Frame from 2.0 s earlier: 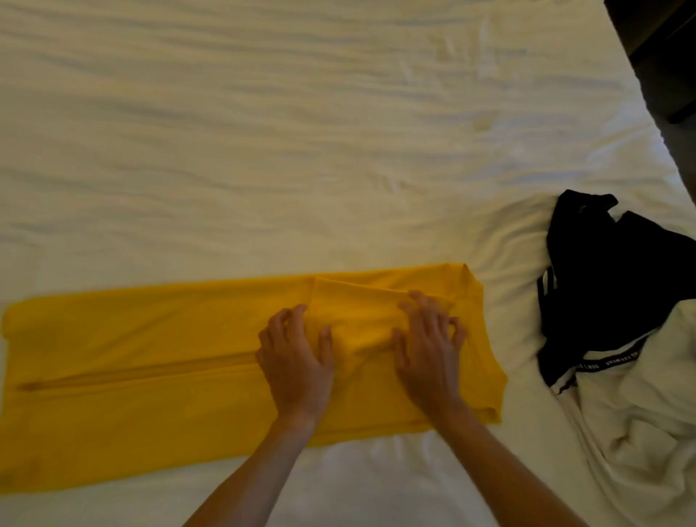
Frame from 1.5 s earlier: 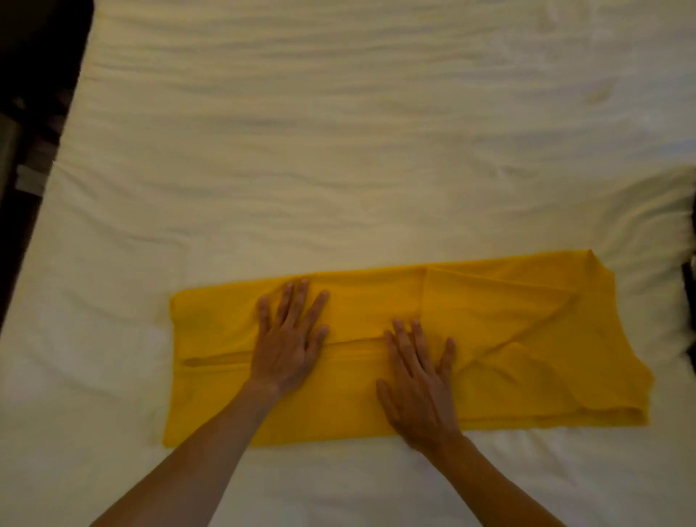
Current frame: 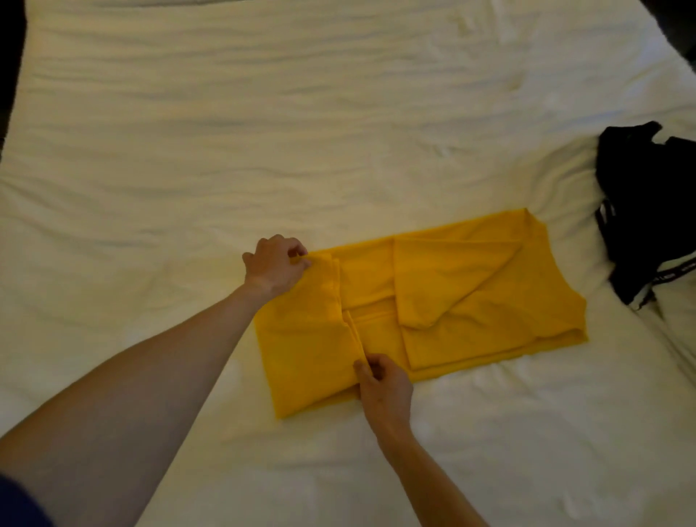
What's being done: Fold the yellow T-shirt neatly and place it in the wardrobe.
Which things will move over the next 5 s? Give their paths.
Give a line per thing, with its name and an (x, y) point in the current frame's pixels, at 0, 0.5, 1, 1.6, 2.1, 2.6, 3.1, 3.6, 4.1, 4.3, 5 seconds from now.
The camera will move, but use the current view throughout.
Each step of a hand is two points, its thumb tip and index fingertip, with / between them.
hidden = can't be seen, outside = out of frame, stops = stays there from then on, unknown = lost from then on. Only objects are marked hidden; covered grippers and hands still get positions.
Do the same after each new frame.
yellow T-shirt: (413, 306) (417, 304) (369, 367) (359, 376) (387, 364) (396, 368) (647, 261) (421, 396) (394, 414) (393, 413) (393, 408)
left hand: (311, 256)/(306, 255) (252, 303)/(282, 283) (204, 446)/(194, 436) (335, 291)/(333, 292) (384, 291)/(396, 257) (442, 332)/(437, 315) (602, 215)/(639, 204) (310, 366)/(342, 354) (324, 425)/(308, 427) (312, 424)/(309, 423) (350, 496)/(348, 510)
right hand: (359, 361)/(357, 369) (266, 405)/(294, 381) outside (441, 367)/(439, 361) (436, 388)/(443, 393) (423, 424)/(416, 428) (680, 358)/(683, 359) (381, 495)/(374, 474) (454, 376)/(464, 368) (468, 348)/(468, 367) (484, 433)/(493, 457)

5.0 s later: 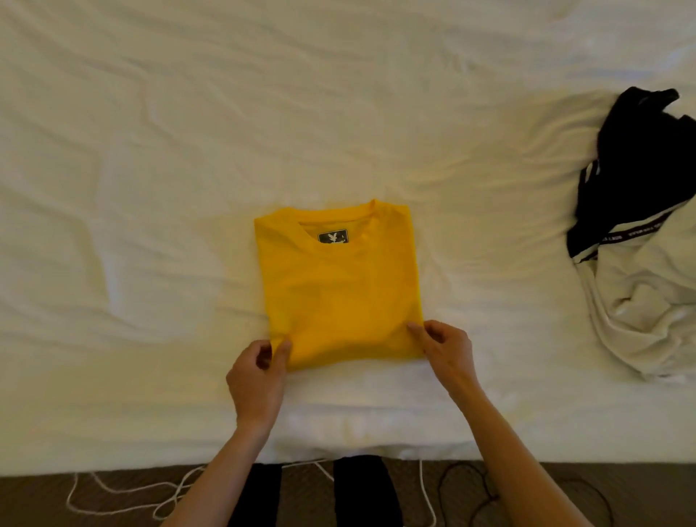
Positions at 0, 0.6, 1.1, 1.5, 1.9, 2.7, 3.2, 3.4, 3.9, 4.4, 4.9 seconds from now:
yellow T-shirt: (340, 286) (342, 294) (334, 313) (333, 311) (336, 297) (339, 300) (339, 300) (339, 300) (339, 302) (369, 245) hidden
left hand: (286, 339)/(281, 350) (276, 345)/(282, 367) (262, 351)/(258, 369) (271, 252)/(263, 283) (265, 239)/(265, 256) (305, 325)/(283, 298) (323, 304)/(312, 267) (260, 259)/(237, 247) (292, 276)/(290, 284) (289, 167)/(298, 192) unknown
right hand: (410, 320)/(411, 340) (415, 323)/(413, 336) (393, 342)/(398, 369) (402, 270)/(413, 297) (419, 256)/(419, 277) (350, 338)/(363, 302) (355, 320)/(371, 282) (421, 286)/(451, 279) (390, 294)/(391, 294) (471, 201)/(467, 201) unknown

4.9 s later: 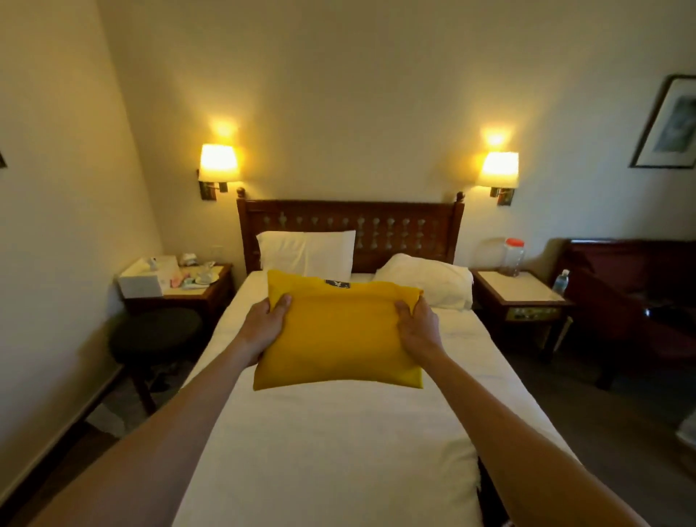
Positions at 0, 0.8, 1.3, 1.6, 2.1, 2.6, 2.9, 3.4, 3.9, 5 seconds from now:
yellow T-shirt: (340, 331) (157, 300) outside outside hidden hidden hidden hidden hidden hidden
left hand: (288, 291)/(283, 294) (21, 231)/outside outside outside unknown
right hand: (400, 299)/(407, 296) (272, 248)/(279, 210) outside/(12, 202) outside unknown

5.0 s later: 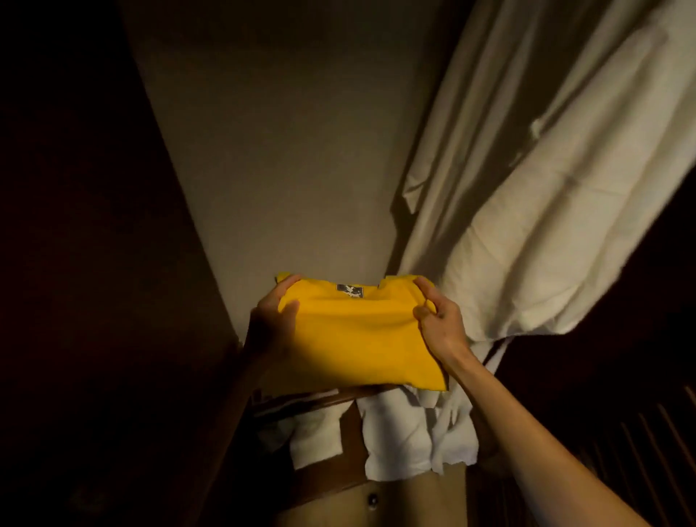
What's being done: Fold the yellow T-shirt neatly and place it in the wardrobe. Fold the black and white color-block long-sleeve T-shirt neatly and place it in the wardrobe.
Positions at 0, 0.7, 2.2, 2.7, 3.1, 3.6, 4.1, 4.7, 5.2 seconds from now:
yellow T-shirt: (353, 335) (302, 365) (290, 362) (290, 362) (290, 362) (290, 362) (290, 362) hidden hidden
left hand: (298, 296)/(294, 281) (283, 362)/(267, 351) (285, 388)/(267, 375) (276, 352)/(267, 354) (268, 288)/(258, 285) (141, 266)/(132, 248) unknown
right hand: (421, 309)/(418, 278) (334, 361)/(328, 346) (310, 381)/(319, 363) (315, 355)/(317, 344) (310, 273)/(316, 279) (272, 160)/(310, 212) unknown

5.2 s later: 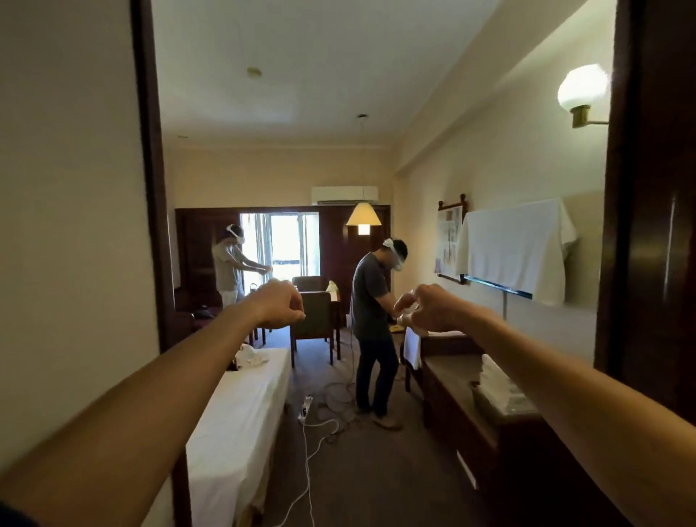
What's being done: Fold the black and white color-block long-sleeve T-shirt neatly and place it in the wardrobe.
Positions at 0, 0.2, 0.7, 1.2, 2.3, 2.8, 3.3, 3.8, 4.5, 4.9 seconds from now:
black and white long-sleeve T-shirt: (248, 356) (248, 356) (248, 356) (248, 356) (248, 356) (248, 356) (248, 356) (249, 355) (248, 337) (233, 307)
left hand: (304, 315)/(301, 315) (305, 307)/(302, 306) (309, 279)/(305, 281) (299, 276)/(297, 278) (288, 278)/(287, 280) (259, 295)/(259, 295) (244, 317)/(245, 317) (247, 345)/(242, 351) (234, 329)/(234, 328) (209, 291)/(210, 293)
right hand: (398, 321)/(394, 313) (380, 311)/(377, 308) (356, 281)/(355, 279) (329, 280)/(329, 278) (300, 279)/(299, 279) (270, 296)/(269, 298) (250, 313)/(249, 315) (245, 340)/(244, 343) (239, 323)/(236, 324) (228, 287)/(225, 288)

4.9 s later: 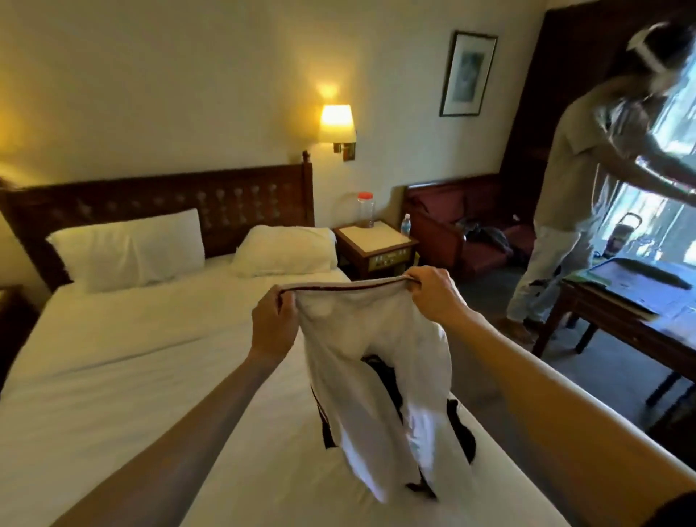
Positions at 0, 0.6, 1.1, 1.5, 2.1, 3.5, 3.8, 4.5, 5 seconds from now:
black and white long-sleeve T-shirt: (383, 386) outside outside outside (67, 376) (13, 449) (16, 445) outside outside
left hand: (286, 292)/(296, 300) outside outside outside outside outside outside outside (73, 304)/(85, 308)
right hand: (413, 285)/(401, 285) (120, 32)/(141, 40) outside outside/(160, 44) (165, 91)/(176, 122) (122, 150)/(152, 188) (131, 185)/(159, 223) outside (147, 473)/(128, 486)

